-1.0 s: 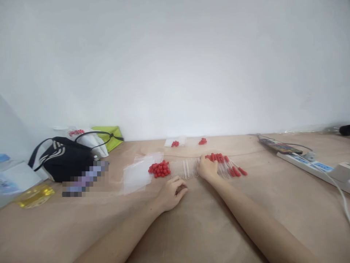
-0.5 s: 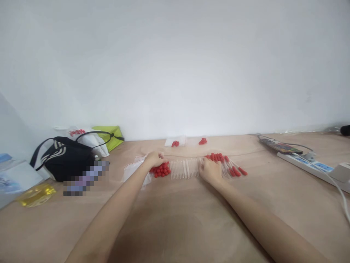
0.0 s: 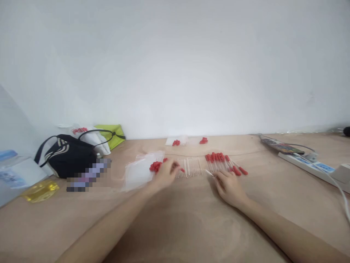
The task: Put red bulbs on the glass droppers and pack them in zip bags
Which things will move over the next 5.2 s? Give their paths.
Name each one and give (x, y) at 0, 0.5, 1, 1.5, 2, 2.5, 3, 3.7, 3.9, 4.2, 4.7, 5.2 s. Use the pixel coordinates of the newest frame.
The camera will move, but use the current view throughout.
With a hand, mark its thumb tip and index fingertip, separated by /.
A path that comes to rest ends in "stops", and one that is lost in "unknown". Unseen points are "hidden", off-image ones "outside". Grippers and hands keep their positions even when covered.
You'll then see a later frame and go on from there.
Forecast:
red rubber bulb: (182, 169) (188, 189) (189, 185) (190, 188) (189, 190) (189, 194) (188, 188) (205, 157) (204, 157) (203, 157) stops
glass dropper tube: (211, 173) (203, 183) (198, 185) (198, 188) (197, 189) (196, 193) (196, 189) hidden hidden hidden (207, 167) (207, 167)
red rubber bulb: hidden hidden hidden hidden hidden hidden hidden hidden hidden hidden (173, 153) (186, 188)
left hand: (178, 167)/(179, 169) (191, 190)/(192, 190) (191, 187)/(191, 189) (191, 188)/(195, 193) (192, 191)/(195, 195) (193, 195)/(195, 197) (191, 190)/(194, 183) (189, 191)/(192, 189) (189, 191)/(191, 189) (173, 161)/(172, 163) (179, 156)/(176, 159) (188, 188)/(192, 188)
right hand: (216, 178)/(211, 178) (209, 185)/(206, 187) (205, 189)/(203, 191) (203, 189)/(199, 191) (202, 189)/(198, 192) (199, 192)/(197, 198) (200, 190)/(198, 195) (206, 161)/(206, 163) (201, 163)/(203, 166) (200, 164)/(202, 166) (210, 162)/(210, 165) (210, 184)/(205, 185)

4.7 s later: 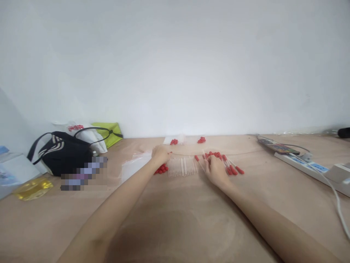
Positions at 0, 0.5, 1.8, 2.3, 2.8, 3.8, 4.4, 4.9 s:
red rubber bulb: (170, 153) (182, 188) (184, 190) (183, 189) (183, 192) (206, 156) hidden hidden
glass dropper tube: hidden (199, 180) (194, 190) (193, 189) (193, 191) hidden hidden hidden
red rubber bulb: hidden hidden hidden hidden hidden hidden (154, 153) (163, 163)
left hand: (176, 156)/(173, 158) (184, 188)/(188, 187) (187, 192)/(190, 195) (186, 191)/(188, 192) (187, 194)/(188, 195) (183, 191)/(181, 170) (159, 157)/(157, 157) unknown
right hand: (207, 162)/(206, 165) (206, 183)/(201, 185) (201, 189)/(195, 189) (201, 191)/(193, 190) (199, 190)/(197, 195) (205, 161)/(205, 162) (198, 164)/(199, 161) (203, 166)/(202, 162)

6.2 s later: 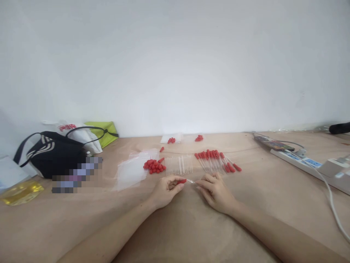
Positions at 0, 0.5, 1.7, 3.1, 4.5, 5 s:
red rubber bulb: (182, 181) (183, 188) (180, 192) hidden hidden hidden
glass dropper tube: (192, 183) (192, 188) (190, 192) hidden hidden hidden
red rubber bulb: (162, 150) (162, 150) (162, 150) (162, 150) (179, 186) (179, 186)
glass dropper tube: hidden hidden hidden hidden (204, 171) (190, 182)
left hand: (184, 187)/(186, 182) (184, 189)/(188, 191) (186, 195)/(187, 196) (171, 167)/(170, 170) (180, 188)/(176, 186) (182, 190)/(184, 188)
right hand: (201, 188)/(193, 185) (200, 189)/(192, 188) (195, 192)/(195, 198) (199, 160)/(202, 163) (209, 177)/(204, 175) (198, 186)/(193, 186)

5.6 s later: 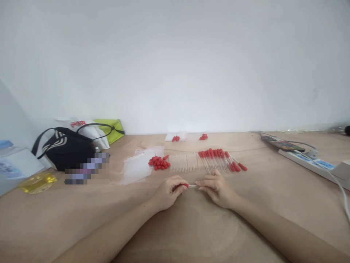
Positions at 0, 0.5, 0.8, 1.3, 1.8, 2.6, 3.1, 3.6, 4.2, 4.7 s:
red rubber bulb: (185, 186) (183, 189) (183, 191) (187, 184) (207, 152) hidden hidden hidden hidden hidden
red rubber bulb: (166, 157) (166, 157) (166, 157) (166, 157) (166, 157) (175, 166) (182, 173) (185, 181) (183, 182) (183, 187)
glass dropper tube: hidden hidden hidden hidden hidden hidden (204, 166) (194, 180) (193, 182) (193, 186)
left hand: (185, 187)/(190, 189) (188, 189)/(189, 192) (189, 192)/(189, 194) (184, 186)/(186, 175) (183, 186)/(184, 185) (166, 160)/(165, 158) (181, 173)/(182, 171) (185, 182)/(189, 184) (186, 184)/(188, 186) (188, 189)/(189, 192)
right hand: (201, 188)/(196, 188) (202, 187)/(198, 190) (199, 189)/(199, 196) (201, 185)/(202, 192) (207, 156)/(207, 157) (201, 160)/(199, 161) (207, 167)/(204, 168) (203, 183)/(197, 185) (200, 185)/(194, 184) (202, 186)/(195, 187)

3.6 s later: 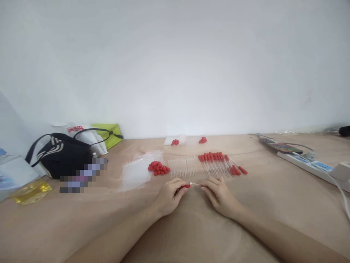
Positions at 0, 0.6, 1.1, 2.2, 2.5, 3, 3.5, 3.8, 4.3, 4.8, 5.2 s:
red rubber bulb: (186, 186) (185, 188) (185, 193) (198, 154) (197, 157) stops
glass dropper tube: (196, 185) (194, 188) (194, 192) hidden hidden hidden (199, 167) stops
red rubber bulb: hidden hidden hidden hidden hidden hidden (150, 165) (149, 163) (180, 177) (186, 184) (187, 183)
glass dropper tube: hidden hidden hidden hidden hidden hidden (209, 163) (214, 169) (209, 171) (198, 183) (198, 185)
left hand: (186, 188)/(190, 189) (187, 189)/(189, 192) (189, 195)/(191, 198) (183, 190)/(182, 194) (183, 190)/(182, 194) (181, 187)/(180, 191) (155, 164)/(153, 166) (154, 162)/(152, 163) (174, 178)/(175, 178) (187, 186)/(188, 187) (188, 186)/(189, 187)
right hand: (205, 188)/(199, 191) (202, 191)/(195, 190) (204, 191)/(196, 193) (200, 160)/(200, 160) (200, 163)/(199, 165) (196, 164)/(196, 163) (212, 167)/(213, 171) (218, 172)/(220, 176) (216, 175)/(211, 174) (206, 186)/(204, 191) (205, 189)/(202, 193)

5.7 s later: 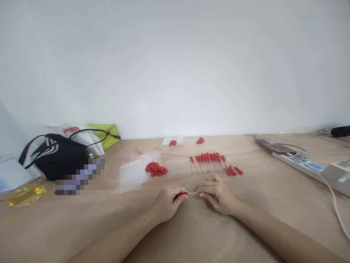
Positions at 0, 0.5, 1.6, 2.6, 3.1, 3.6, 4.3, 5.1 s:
red rubber bulb: (183, 194) (184, 199) (197, 160) hidden hidden hidden hidden hidden
red rubber bulb: hidden hidden hidden (146, 159) (158, 159) (181, 193) (181, 189) (182, 195)
glass dropper tube: hidden hidden hidden (199, 166) (218, 170) (196, 175) (191, 189) (191, 194)
left hand: (187, 195)/(188, 199) (189, 200)/(190, 203) (178, 193)/(181, 192) (153, 161)/(150, 163) (156, 161)/(156, 164) (183, 194)/(185, 194) (184, 191)/(186, 192) (187, 197)/(188, 199)
right hand: (201, 194)/(196, 197) (199, 198)/(198, 204) (194, 164)/(198, 166) (202, 171)/(203, 174) (225, 180)/(220, 175) (204, 180)/(199, 181) (200, 192)/(193, 192) (197, 194)/(194, 200)

